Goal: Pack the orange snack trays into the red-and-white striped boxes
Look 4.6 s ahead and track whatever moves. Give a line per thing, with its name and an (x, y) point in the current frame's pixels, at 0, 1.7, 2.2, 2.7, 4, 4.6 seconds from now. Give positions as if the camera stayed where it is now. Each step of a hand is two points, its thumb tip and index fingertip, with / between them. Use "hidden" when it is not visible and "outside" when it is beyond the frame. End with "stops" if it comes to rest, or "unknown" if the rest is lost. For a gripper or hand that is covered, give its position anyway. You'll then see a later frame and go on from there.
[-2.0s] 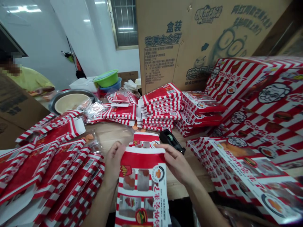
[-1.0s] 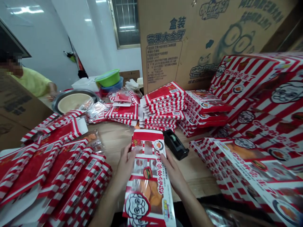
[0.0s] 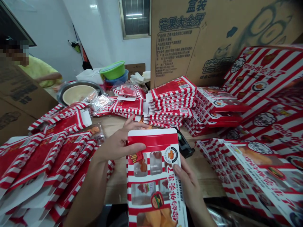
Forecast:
red-and-white striped snack box: (155, 183) (127, 176) (147, 119) (153, 104) stops
red-and-white striped snack box: hidden (163, 189) (174, 149) (174, 148) (164, 157) (167, 156)
red-and-white striped snack box: hidden (158, 185) (169, 139) (167, 133) stops
red-and-white striped snack box: hidden (155, 184) (162, 132) (162, 120) stops
red-and-white striped snack box: hidden (151, 181) (157, 127) (159, 115) stops
red-and-white striped snack box: hidden (145, 179) (153, 123) (158, 109) stops
left hand: (145, 145)/(149, 142) (128, 161)/(134, 161) unknown

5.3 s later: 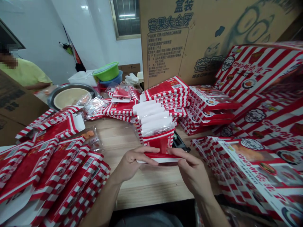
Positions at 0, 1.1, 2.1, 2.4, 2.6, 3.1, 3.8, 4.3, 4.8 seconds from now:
red-and-white striped snack box: (160, 158) (156, 158) (159, 155) (163, 158) (163, 155) (167, 153) (171, 152) (241, 193) hidden
red-and-white striped snack box: (159, 136) (159, 136) (159, 136) (159, 136) (159, 136) (159, 136) (159, 136) (159, 136) (166, 142)
left hand: (151, 156)/(157, 162) (144, 163)/(152, 160) (142, 162)/(145, 159) (154, 161)/(159, 157) (156, 158)/(160, 155) (156, 160)/(160, 160) (160, 160)/(165, 149) (208, 225)/(218, 216) (167, 147)/(166, 146)
right hand: (176, 160)/(170, 155) (172, 168)/(166, 166) (186, 153)/(187, 156) (186, 153)/(188, 158) (188, 158)/(189, 164) (191, 171)/(190, 176) (163, 157)/(164, 171) (254, 224)/(245, 186) unknown

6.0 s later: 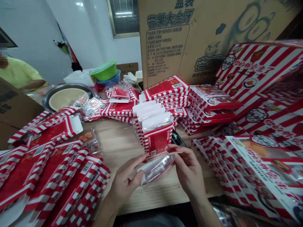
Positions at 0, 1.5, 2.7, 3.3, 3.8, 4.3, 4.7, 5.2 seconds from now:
red-and-white striped snack box: (156, 168) (160, 178) (173, 170) (175, 163) (216, 164) (282, 166) stops
red-and-white striped snack box: (158, 136) (158, 136) (158, 136) (158, 136) (156, 130) (160, 151) (164, 160) (163, 169)
left hand: (143, 171)/(146, 155) (145, 184)/(154, 182) (158, 177)/(162, 177) (163, 176)/(174, 166) (189, 161)/(189, 143) (165, 159)/(166, 158) (155, 165)/(161, 163) (150, 179)/(161, 164)
right hand: (176, 155)/(176, 151) (176, 193)/(170, 187) (193, 163)/(190, 162) (171, 170)/(184, 156) unknown

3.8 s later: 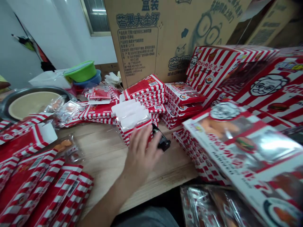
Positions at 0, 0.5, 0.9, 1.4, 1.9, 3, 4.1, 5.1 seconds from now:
red-and-white striped snack box: (179, 150) (219, 143) stops
red-and-white striped snack box: (136, 128) (141, 148) (144, 155) (141, 165) (140, 166) (140, 169) (143, 154) (155, 166)
left hand: (162, 151)/(160, 135) (142, 153)/(144, 153) (132, 161)/(137, 158) (126, 175)/(137, 159) (129, 176)/(139, 162) (126, 176)/(136, 169) (134, 161)/(139, 157) (150, 177)/(157, 167)

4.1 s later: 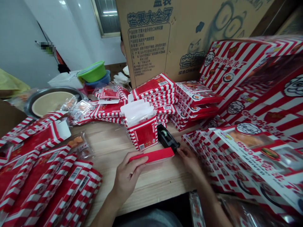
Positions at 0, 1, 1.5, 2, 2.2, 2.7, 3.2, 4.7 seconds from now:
red-and-white striped snack box: (152, 157) (165, 171) (201, 162) (253, 148) stops
red-and-white striped snack box: (143, 131) (143, 131) (142, 126) (148, 142) (144, 152) (141, 153) stops
left hand: (142, 163)/(148, 159) (159, 182)/(167, 172) (159, 133)/(161, 124) (149, 144)/(149, 145) (148, 161)/(149, 160) (120, 159)/(122, 149) (133, 155)/(139, 158) (131, 159)/(137, 159)
right hand: (177, 149)/(178, 151) (164, 174)/(162, 180) unknown

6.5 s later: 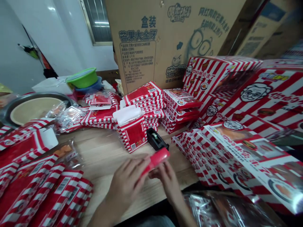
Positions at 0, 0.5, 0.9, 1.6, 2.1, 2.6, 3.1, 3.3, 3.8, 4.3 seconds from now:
red-and-white striped snack box: (155, 161) hidden hidden (222, 136) stops
red-and-white striped snack box: (134, 132) (133, 129) (134, 134) (142, 190) (136, 162) (137, 158) (136, 160) (139, 157) (140, 159) (147, 159)
left hand: (146, 173)/(154, 161) (138, 132)/(137, 122) (134, 135)/(133, 136) (100, 178)/(105, 164) (124, 160)/(129, 156) (124, 160)/(129, 157) (125, 169)/(131, 166) (124, 161)/(131, 158) (129, 165)/(132, 159) (141, 169)/(142, 166)

